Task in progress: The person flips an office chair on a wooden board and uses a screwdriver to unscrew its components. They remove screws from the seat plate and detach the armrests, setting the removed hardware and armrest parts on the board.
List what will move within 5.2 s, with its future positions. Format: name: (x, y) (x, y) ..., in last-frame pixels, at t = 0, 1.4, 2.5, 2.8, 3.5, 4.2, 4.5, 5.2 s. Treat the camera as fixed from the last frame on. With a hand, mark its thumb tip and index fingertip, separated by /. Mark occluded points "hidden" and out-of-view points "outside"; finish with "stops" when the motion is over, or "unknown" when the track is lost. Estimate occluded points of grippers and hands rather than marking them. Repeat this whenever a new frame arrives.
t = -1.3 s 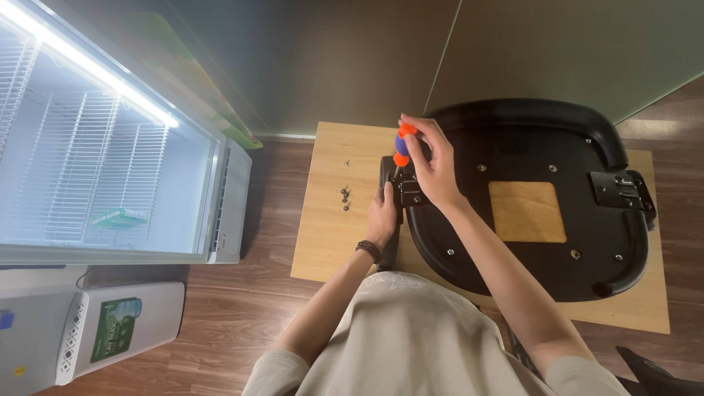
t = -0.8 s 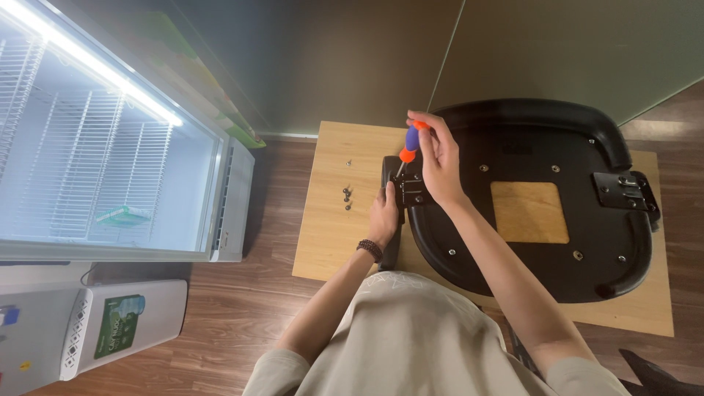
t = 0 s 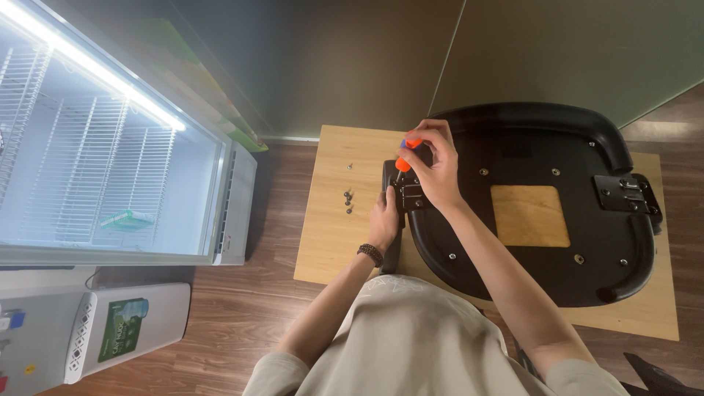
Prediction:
orange and blue screwdriver: (406, 155) (410, 155) (409, 154) (409, 156) (417, 155) (445, 146) (440, 151) (437, 157)
single black bolt: (396, 183) (397, 184) (397, 184) (397, 184) (399, 185) (354, 178) (338, 193) (349, 162)
left hand: (389, 188)/(394, 197) (398, 191)/(386, 170) (398, 194)/(386, 176) (398, 196)/(392, 177) (401, 193)/(397, 184) (356, 176)/(356, 177) (341, 195)/(340, 192) (361, 180)/(359, 179)
right hand: (400, 152)/(407, 137) (419, 141)/(415, 124) (422, 139)/(412, 121) (414, 146)/(414, 130) (433, 138)/(432, 112) (475, 125)/(472, 114) (467, 128)/(462, 118) (463, 134)/(455, 124)

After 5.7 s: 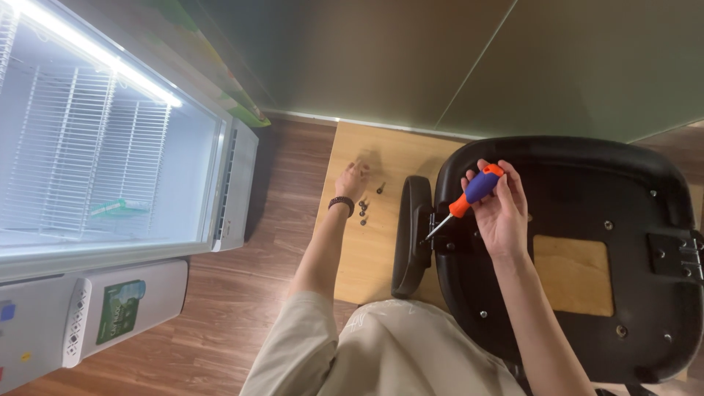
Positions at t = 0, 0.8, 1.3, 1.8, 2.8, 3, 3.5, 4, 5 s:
bunch of black bolts: (364, 211) (364, 211) (364, 213) (360, 205) (347, 170) (354, 167) stops
left hand: (366, 172)/(365, 166) (369, 185)/(366, 172) (368, 225)/(362, 198) (363, 205)/(363, 202) (353, 182)/(340, 158) (354, 182)/(338, 170) (375, 178)/(373, 174) (378, 178)/(372, 167) (414, 221)/(414, 218)

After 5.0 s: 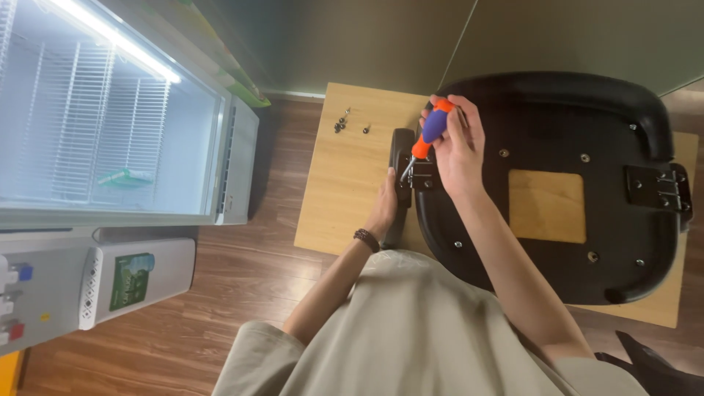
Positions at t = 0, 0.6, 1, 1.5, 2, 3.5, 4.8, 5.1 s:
orange and blue screwdriver: (429, 134) (421, 147) (411, 165) (421, 164) (406, 170) (408, 161) (415, 165) (412, 160)
left hand: (390, 171)/(394, 173) (390, 175)/(398, 177) (388, 174)/(400, 184) (389, 173)/(404, 193) (389, 173)/(406, 188) (392, 175)/(407, 190) (391, 175)/(404, 193) (390, 176)/(401, 195)
right hand: (454, 115)/(450, 99) (442, 126)/(437, 112) (411, 153)/(417, 139) (430, 149)/(419, 140) (400, 163)/(393, 150) (409, 156)/(410, 139) (414, 159)/(418, 151) (417, 148)/(410, 135)

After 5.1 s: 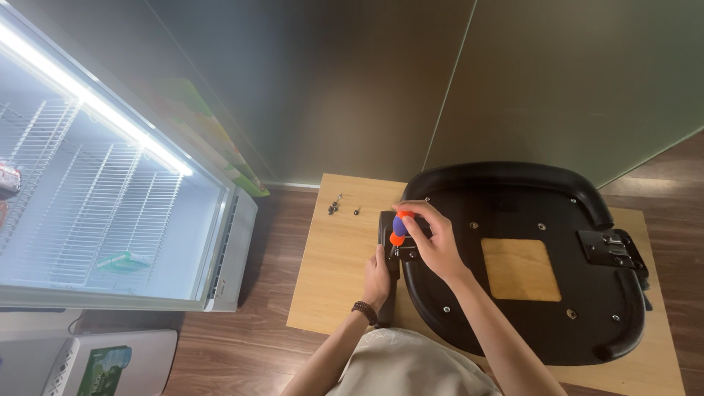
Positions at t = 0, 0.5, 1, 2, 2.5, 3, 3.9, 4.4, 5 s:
right hand: (403, 219)/(397, 208) (405, 217)/(397, 205) (400, 226)/(403, 216) (414, 212)/(412, 196) (407, 222)/(410, 210) (411, 220)/(409, 206) (413, 216)/(411, 208) (421, 210)/(407, 201) (411, 217)/(410, 197)

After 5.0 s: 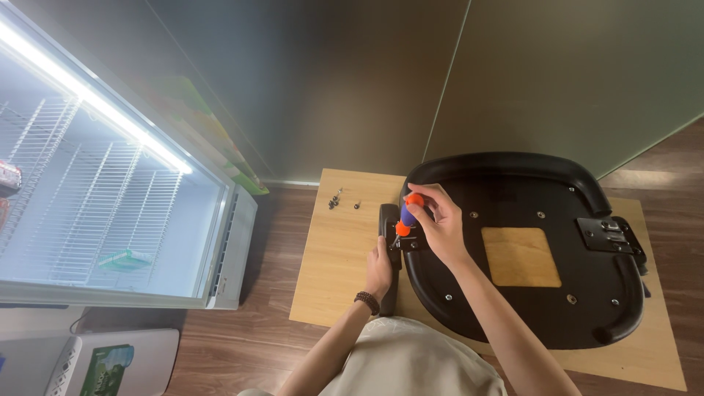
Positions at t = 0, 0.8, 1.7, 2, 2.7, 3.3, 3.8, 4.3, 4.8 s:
orange and blue screwdriver: (407, 219) (391, 229) (398, 218) (398, 221) (399, 219) (397, 219) (398, 218) (400, 222) (399, 223)
right hand: (409, 207)/(409, 188) (387, 231)/(383, 215) (403, 208)/(394, 196) (400, 213)/(396, 200) (404, 207)/(395, 196) (403, 206)/(394, 196) (403, 205)/(402, 186) (399, 213)/(399, 201) (401, 213)/(399, 204)

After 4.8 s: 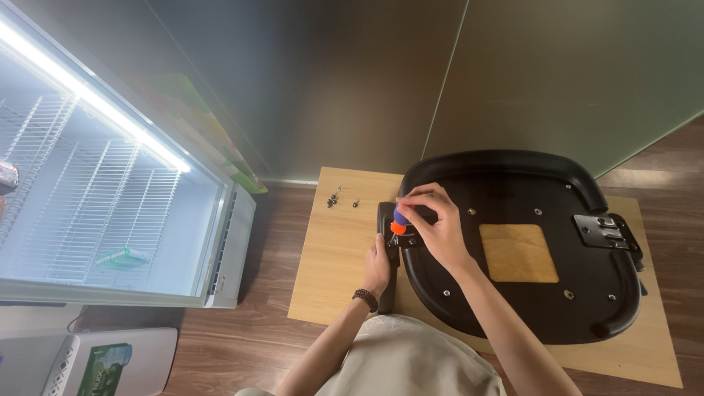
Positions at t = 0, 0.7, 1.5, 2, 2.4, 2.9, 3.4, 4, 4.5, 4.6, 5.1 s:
left hand: (379, 234)/(388, 252) (379, 234)/(391, 253) (378, 238)/(391, 255) (378, 237)/(392, 255) (380, 238)/(389, 254) (380, 237)/(389, 254) (379, 237)/(387, 249) (380, 236)/(388, 252) (381, 238)/(388, 251) (385, 243)/(383, 236) (385, 245)/(384, 237)
right hand: (402, 209)/(401, 201) (403, 204)/(397, 199) (390, 211)/(392, 200) (397, 209)/(391, 193) (399, 210)/(392, 192) (404, 204)/(396, 192) (412, 203)/(401, 195) (410, 202)/(404, 185) (410, 203)/(406, 190) (415, 200)/(408, 189) (418, 201)/(413, 184)

